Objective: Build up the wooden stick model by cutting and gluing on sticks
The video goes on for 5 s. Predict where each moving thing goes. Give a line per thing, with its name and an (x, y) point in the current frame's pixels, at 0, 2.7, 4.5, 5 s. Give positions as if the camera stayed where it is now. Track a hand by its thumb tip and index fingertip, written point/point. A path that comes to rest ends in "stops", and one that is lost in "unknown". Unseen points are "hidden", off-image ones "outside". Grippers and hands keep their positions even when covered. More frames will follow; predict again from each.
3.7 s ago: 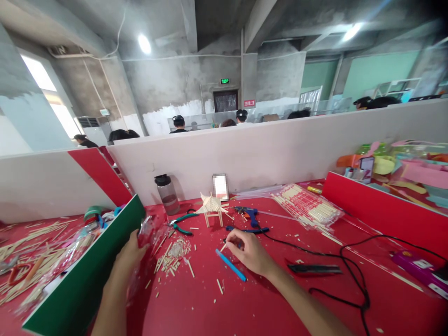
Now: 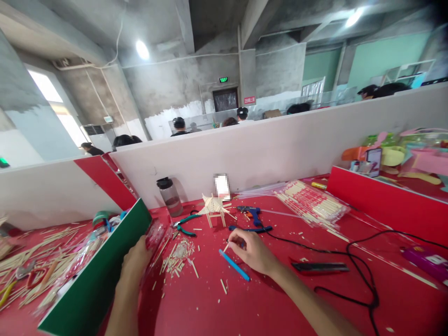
green divider board: (102, 271) (121, 254) (102, 266) (102, 266)

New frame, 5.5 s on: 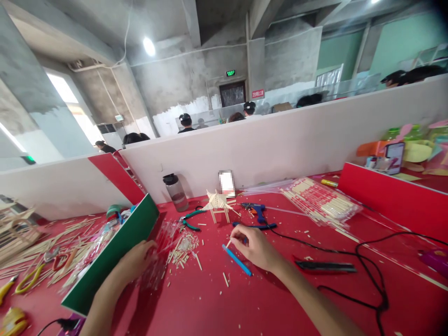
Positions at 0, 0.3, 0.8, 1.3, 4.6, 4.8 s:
left hand: (155, 256)/(157, 250) (164, 248)/(162, 254) (171, 235)/(159, 226) (168, 236)/(162, 226) (167, 208)/(169, 212) (163, 215)/(162, 219)

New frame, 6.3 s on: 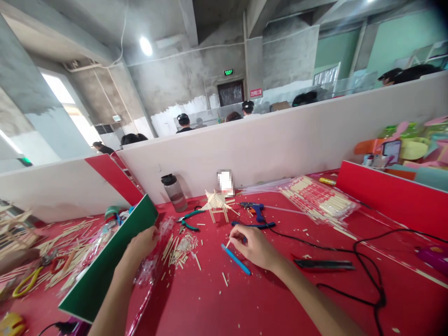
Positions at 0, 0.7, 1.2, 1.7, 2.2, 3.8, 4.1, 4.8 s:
left hand: (157, 238)/(158, 237) (143, 293)/(149, 289) (153, 240)/(153, 240) unknown

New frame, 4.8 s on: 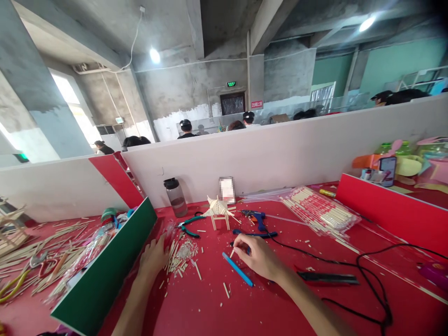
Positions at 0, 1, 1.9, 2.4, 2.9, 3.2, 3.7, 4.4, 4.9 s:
short wooden stick: (232, 252) (231, 242) (229, 243) (229, 243) (223, 219) stops
left hand: (165, 247)/(163, 235) (191, 239)/(195, 235) (226, 248)/(227, 255) (230, 246)/(230, 258) (224, 219)/(223, 227) stops
right hand: (236, 248)/(237, 252) (235, 241)/(238, 243) (233, 241)/(234, 239) (234, 236)/(234, 237) (230, 219)/(227, 208) (230, 215)/(226, 210) (230, 214)/(226, 211) (227, 213)/(228, 215) (226, 213)/(228, 215)

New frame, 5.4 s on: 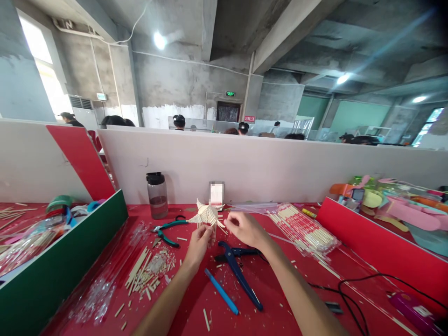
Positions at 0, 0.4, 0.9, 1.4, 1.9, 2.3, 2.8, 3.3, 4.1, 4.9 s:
light blue pen: (222, 291) (226, 293) (216, 271) (219, 267) (221, 264) (230, 248) (241, 205) (230, 222) stops
translucent blue pen cap: (208, 273) (210, 274) (208, 267) (207, 270) (206, 287) stops
right hand: (225, 221)/(229, 230) (217, 291)/(223, 288) (210, 268)/(215, 269) (208, 269)/(209, 269) (230, 274)/(228, 270) (226, 256)/(222, 258) (233, 209)/(226, 209) (222, 222)/(222, 222) stops

